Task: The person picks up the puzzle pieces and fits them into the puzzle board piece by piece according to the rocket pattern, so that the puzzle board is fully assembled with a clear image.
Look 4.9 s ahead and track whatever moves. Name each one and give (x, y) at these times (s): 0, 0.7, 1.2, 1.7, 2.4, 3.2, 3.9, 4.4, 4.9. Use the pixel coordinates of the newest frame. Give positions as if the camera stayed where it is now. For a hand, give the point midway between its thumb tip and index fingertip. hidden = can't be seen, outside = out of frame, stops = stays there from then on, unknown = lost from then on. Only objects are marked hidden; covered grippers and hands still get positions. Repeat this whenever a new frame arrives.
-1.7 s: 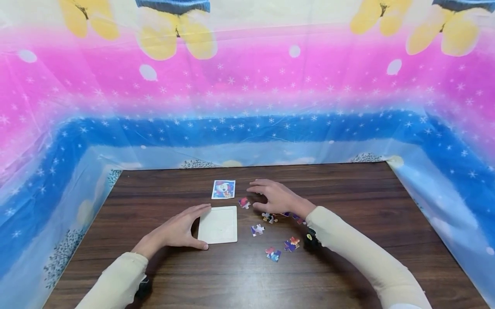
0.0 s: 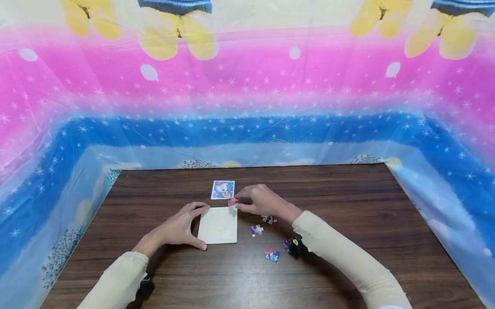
pink-red puzzle piece: (233, 203) (218, 211) (215, 213) (214, 214) (210, 214) stops
right hand: (231, 201) (217, 208) (215, 210) (216, 212) (210, 212) (230, 200) (258, 186) stops

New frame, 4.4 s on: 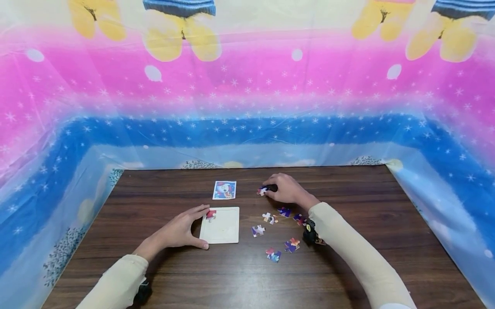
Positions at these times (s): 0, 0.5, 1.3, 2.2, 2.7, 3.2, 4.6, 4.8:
white and dark purple puzzle piece: (263, 191) (263, 192) (261, 192) (232, 208) (223, 212) stops
right hand: (259, 187) (260, 189) (260, 190) (231, 206) (224, 210) (221, 211) (227, 206) (235, 204)

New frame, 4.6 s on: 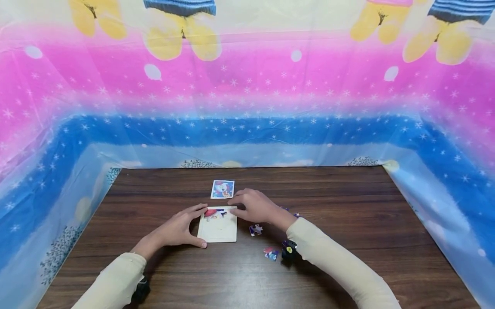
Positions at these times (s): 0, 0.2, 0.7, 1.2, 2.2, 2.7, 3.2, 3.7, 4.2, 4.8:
purple puzzle piece: hidden hidden hidden (282, 211) (284, 207) (284, 205) (281, 206) (266, 205) (244, 209) (231, 212)
right hand: (225, 205) (233, 203) (262, 198) (275, 203) (278, 204) (278, 204) (276, 203) (263, 203) (242, 206) (229, 209)

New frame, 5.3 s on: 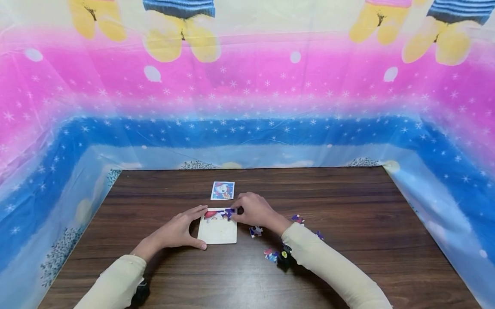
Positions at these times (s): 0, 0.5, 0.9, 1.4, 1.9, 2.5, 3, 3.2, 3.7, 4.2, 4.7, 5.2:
white and lavender puzzle piece: (256, 232) (256, 232) (256, 232) (256, 232) (256, 232) (256, 232) (256, 232) (256, 231) (255, 230) (255, 229) (248, 222) (230, 217)
right hand: (227, 210) (226, 211) (227, 211) (227, 211) (225, 211) (239, 212) (249, 222) (250, 224) (251, 225) (252, 224) (245, 218) (229, 216)

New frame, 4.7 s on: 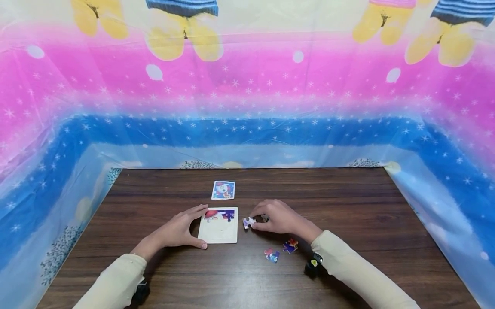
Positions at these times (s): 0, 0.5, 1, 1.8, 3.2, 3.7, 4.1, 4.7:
white and lavender puzzle piece: (249, 222) (231, 217) (216, 220) (210, 223) stops
right hand: (246, 218) (230, 215) (216, 219) (209, 221) (214, 216) (238, 212) (257, 210) (265, 210)

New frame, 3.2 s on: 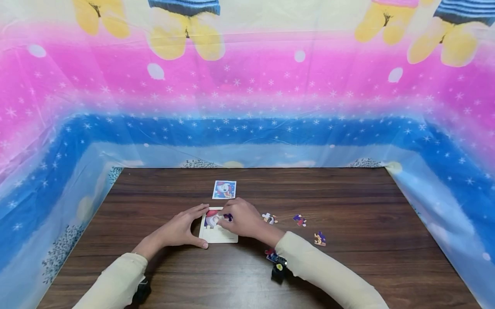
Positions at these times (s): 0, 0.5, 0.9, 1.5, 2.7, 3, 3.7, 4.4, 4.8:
white puzzle piece with orange and black marks: (270, 219) (270, 219) (270, 219) (270, 218) (266, 216) (266, 215) (247, 213) (222, 219) (220, 223)
right hand: (215, 215) (239, 212) (258, 210) (266, 210) (262, 213) (262, 213) (244, 211) (222, 218) (219, 220)

